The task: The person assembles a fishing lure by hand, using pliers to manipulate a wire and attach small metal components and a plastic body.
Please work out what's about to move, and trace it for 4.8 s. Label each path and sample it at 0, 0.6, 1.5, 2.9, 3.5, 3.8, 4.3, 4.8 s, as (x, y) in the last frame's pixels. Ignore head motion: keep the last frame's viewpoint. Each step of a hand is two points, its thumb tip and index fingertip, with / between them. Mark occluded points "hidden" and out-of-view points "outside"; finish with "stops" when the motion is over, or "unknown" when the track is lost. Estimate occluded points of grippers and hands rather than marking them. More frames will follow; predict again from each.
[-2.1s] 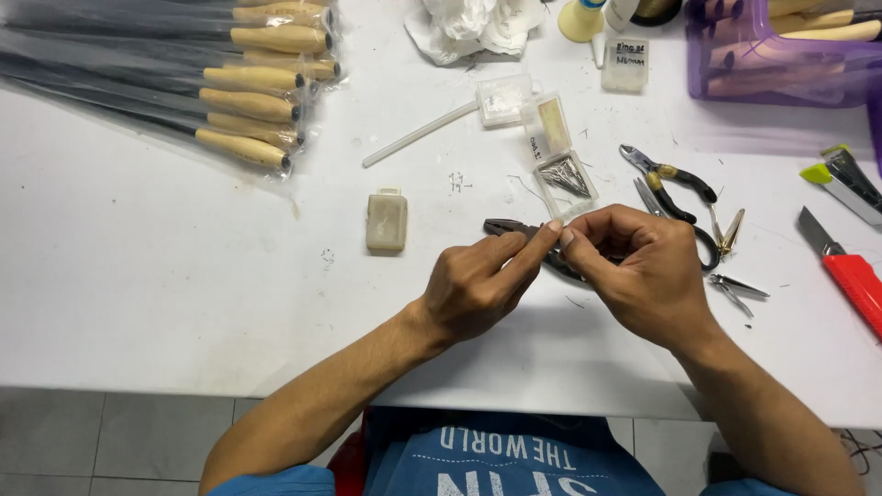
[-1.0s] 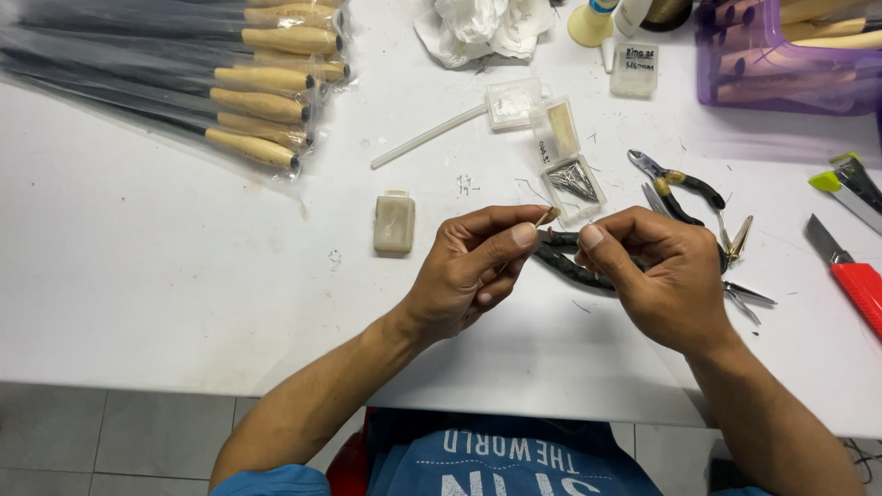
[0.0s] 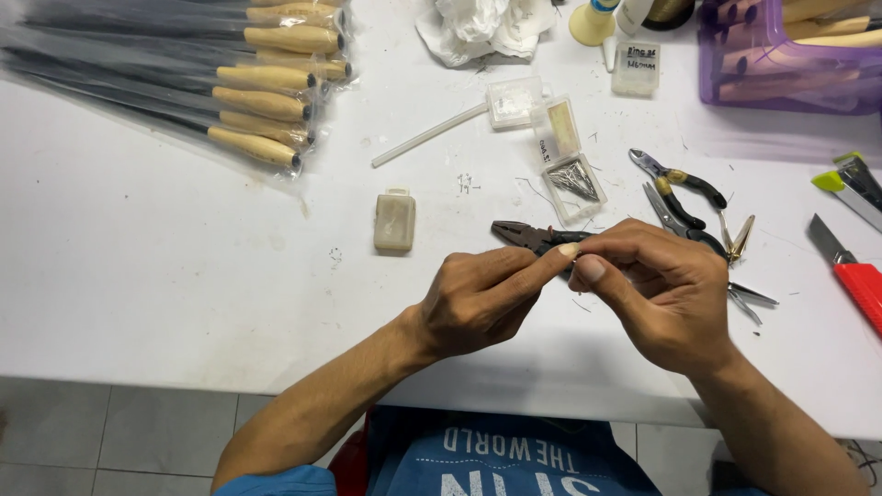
black-handled combination pliers: (554, 240) (554, 240) (555, 254) (601, 331) (610, 335) (619, 357) (622, 327) (615, 337)
tiny metal wire piece: hidden hidden hidden (525, 306) (536, 324) (535, 320) stops
left hand: (536, 263)/(565, 249) (541, 277)/(570, 273) (481, 264)/(488, 239) (498, 311)/(509, 309) (525, 314)/(528, 318) (526, 316)/(535, 321) (516, 307)/(521, 307) (521, 304)/(527, 304)
right hand: (583, 263)/(573, 259) (585, 282)/(572, 286) (552, 270)/(562, 228) (606, 316)/(654, 347) (590, 354)/(644, 362) (593, 372)/(603, 350) (602, 320)/(661, 347) (592, 357)/(638, 368)

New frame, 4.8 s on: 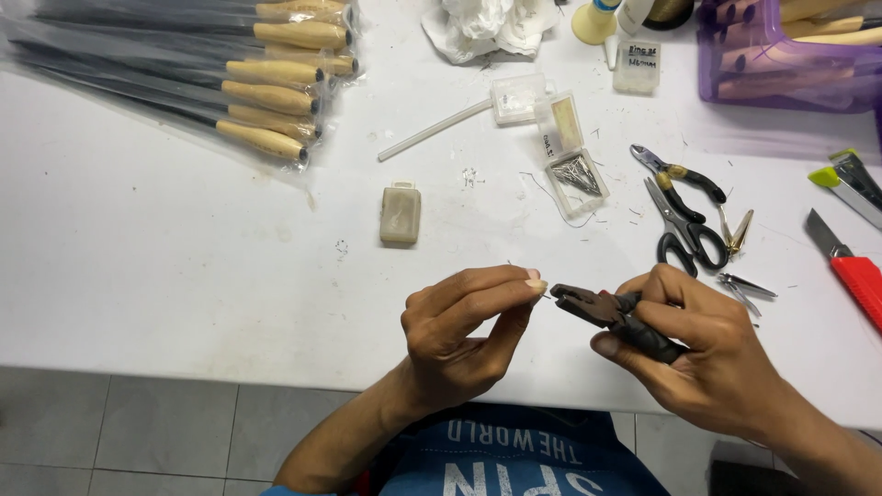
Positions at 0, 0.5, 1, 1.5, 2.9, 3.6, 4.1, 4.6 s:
black-handled combination pliers: (623, 318) (621, 328) (630, 320) (619, 310) (570, 293) (594, 233) (595, 248) (600, 256)
long thin needle with cream tip: (520, 270) (521, 269) (491, 283) (474, 292) stops
tiny metal wire piece: (547, 296) (560, 295) (569, 294) hidden hidden (541, 179) (551, 194) (544, 228)
left hand: (530, 288)/(538, 286) (537, 290)/(548, 291) (542, 276)/(557, 277) (494, 232)/(466, 201) (516, 237)/(503, 224) (520, 200)/(500, 155) (550, 216)/(547, 191) (535, 231)/(540, 216)
right hand: (598, 344)/(644, 354) (592, 352)/(617, 349) (634, 329)/(607, 321) (612, 314)/(604, 318) (537, 290)/(546, 309) (566, 251)/(618, 257) (567, 266)/(613, 290) (561, 263)/(600, 276)

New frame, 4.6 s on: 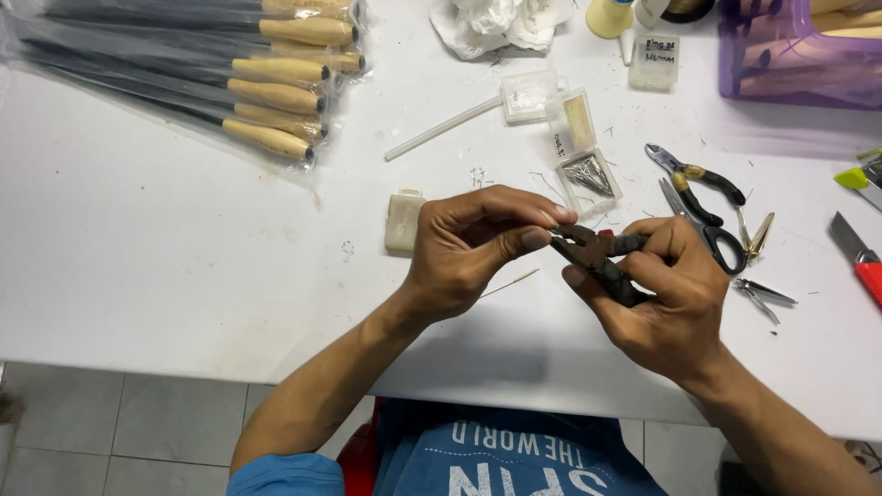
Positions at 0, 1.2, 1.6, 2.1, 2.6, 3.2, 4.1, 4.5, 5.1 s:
black-handled combination pliers: (612, 262) (611, 250) (613, 247) (612, 248) (617, 246) (618, 246) (616, 247) (596, 250) (556, 261)
long thin needle with cream tip: (491, 292) (491, 292) (491, 292) (491, 292) (491, 292) (491, 292) (491, 292) (523, 276) (484, 292)
left hand: (544, 240)/(550, 224) (459, 171)/(465, 173) (435, 167)/(458, 144) (454, 175)/(466, 157) (450, 171)/(462, 154) (462, 173)/(474, 151) (462, 181)/(482, 161) (529, 292)/(500, 264) (507, 303)/(511, 291)
right hand: (571, 269)/(612, 283) (579, 265)/(620, 276) (582, 262)/(622, 268) (581, 265)/(611, 259) (587, 261)/(610, 248) (589, 262)/(611, 247) (589, 261)/(613, 254) (576, 271)/(624, 281) (555, 285)/(572, 273)

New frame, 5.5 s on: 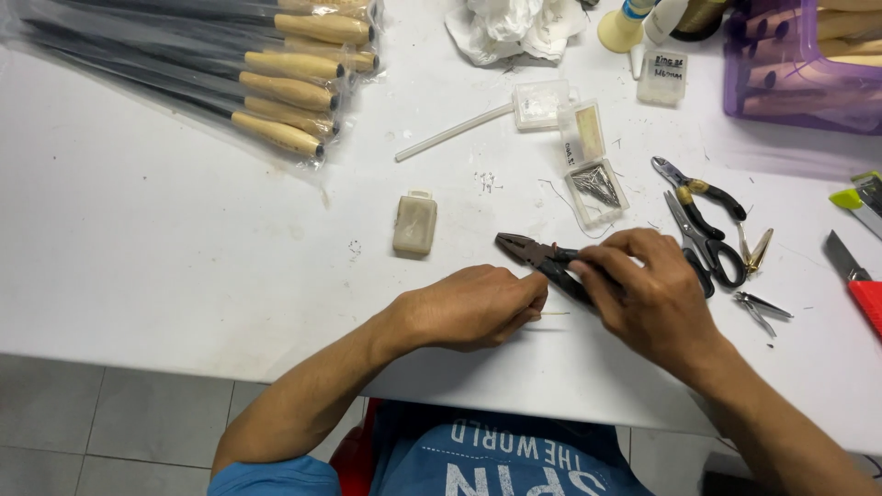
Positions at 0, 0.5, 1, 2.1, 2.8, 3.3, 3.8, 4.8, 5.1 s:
black-handled combination pliers: (562, 266) (584, 274) stops
long thin needle with cream tip: (546, 313) (538, 236) (540, 229) (583, 230) (595, 230) (604, 230) (592, 227) hidden hidden
tiny metal wire piece: hidden hidden (594, 186) (612, 204) (622, 226) hidden hidden hidden hidden
left hand: (531, 310)/(527, 308) (525, 243)/(537, 235) (531, 235)/(541, 230) (589, 229)/(602, 214) (598, 247)/(629, 227) (602, 235)/(616, 211) (582, 241)/(597, 215) (599, 263)/(640, 245) (592, 252)/(622, 236)
right hand: (579, 263)/(585, 256) (596, 201)/(604, 188) (606, 188)/(607, 189) (620, 215)/(626, 203) (624, 233)/(643, 231) (650, 234)/(659, 225) (649, 231)/(648, 228) (625, 255)/(606, 235) (625, 245)/(610, 239)

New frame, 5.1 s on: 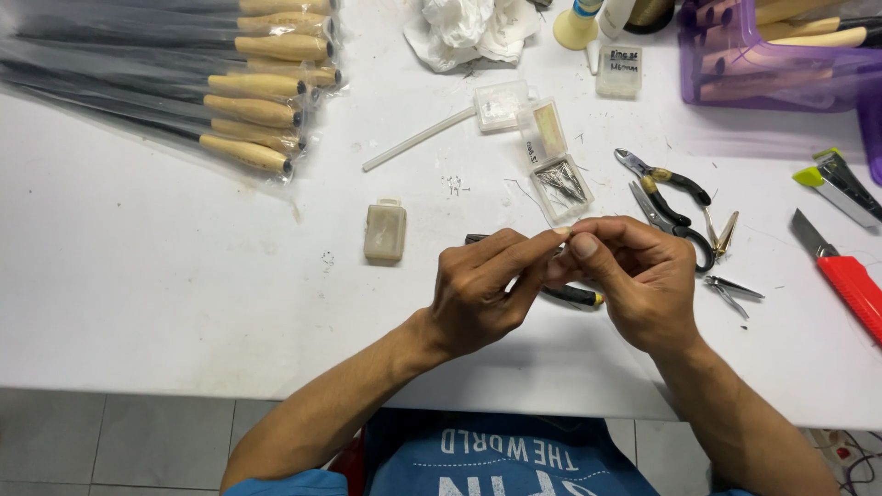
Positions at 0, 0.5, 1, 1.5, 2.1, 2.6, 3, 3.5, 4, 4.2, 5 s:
black-handled combination pliers: (551, 278) (551, 278) (531, 264) (591, 241) (600, 265) (603, 274) (613, 262) (588, 275) (594, 277) (604, 272) (599, 263)
long thin needle with cream tip: hidden hidden hidden hidden hidden hidden (438, 209) (417, 173) (421, 179) (422, 180) (426, 187)
tiny metal wire piece: hidden hidden (462, 150) (496, 189) (536, 236) (532, 241) (529, 244) (525, 248) (532, 247) (530, 246) (518, 238)
left hand: (545, 250)/(568, 232) (561, 260)/(581, 240) (450, 176)/(451, 150) (497, 225)/(501, 209) (511, 241)/(521, 233) (505, 247)/(527, 243) (509, 230)/(531, 225) (503, 232)/(512, 234) (505, 236)/(518, 237) (509, 240)/(520, 242) (505, 234)/(508, 229)
right hand: (577, 240)/(565, 235) (574, 243)/(563, 246) (531, 286)/(538, 242) (565, 267)/(617, 222) (571, 286)/(624, 291) (569, 291)/(616, 294) (601, 253)/(658, 292) (563, 299)/(585, 298) (563, 286)/(621, 298) (586, 261)/(640, 307) (575, 258)/(629, 296)

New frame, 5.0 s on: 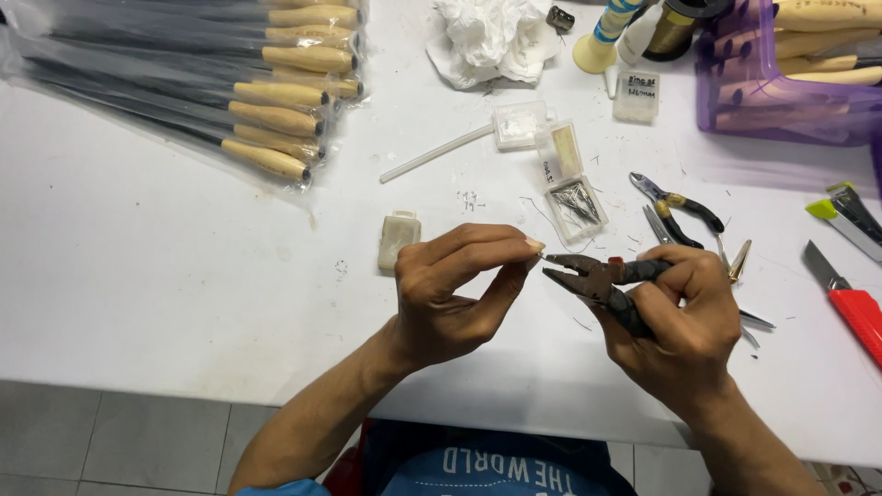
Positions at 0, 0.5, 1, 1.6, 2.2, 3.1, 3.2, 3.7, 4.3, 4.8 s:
black-handled combination pliers: (619, 285) (596, 299) (600, 301) (614, 290) (609, 273) (555, 316) (554, 317) (561, 308) (584, 261) (584, 274)
long thin needle with cream tip: (503, 219) (504, 223) (525, 269) (533, 286) stops
small beige plastic case: (398, 241) (398, 241) (398, 241) (398, 241) (414, 232) (484, 283) (487, 285) hidden hidden (406, 240)
tiny metal wire piece: (543, 258) hidden hidden (579, 255) (566, 233) hidden hidden hidden (532, 211) (540, 220)
left hand: (529, 252)/(534, 249) (529, 250)/(543, 253) (532, 254)/(544, 254) (530, 286)/(526, 284) (433, 253)/(400, 214) (488, 263)/(524, 263) (498, 269)/(527, 266) (517, 255)/(510, 239) (437, 224)/(407, 185) (534, 231)/(540, 210)
right hand: (592, 278)/(646, 319) (571, 317)/(609, 333) (585, 323)/(605, 284) (633, 299)/(599, 298) (615, 280)/(596, 286) (548, 312)/(543, 329) (546, 314)/(542, 328) (527, 294)/(532, 317) (565, 281)/(608, 265) (562, 286)/(603, 317)

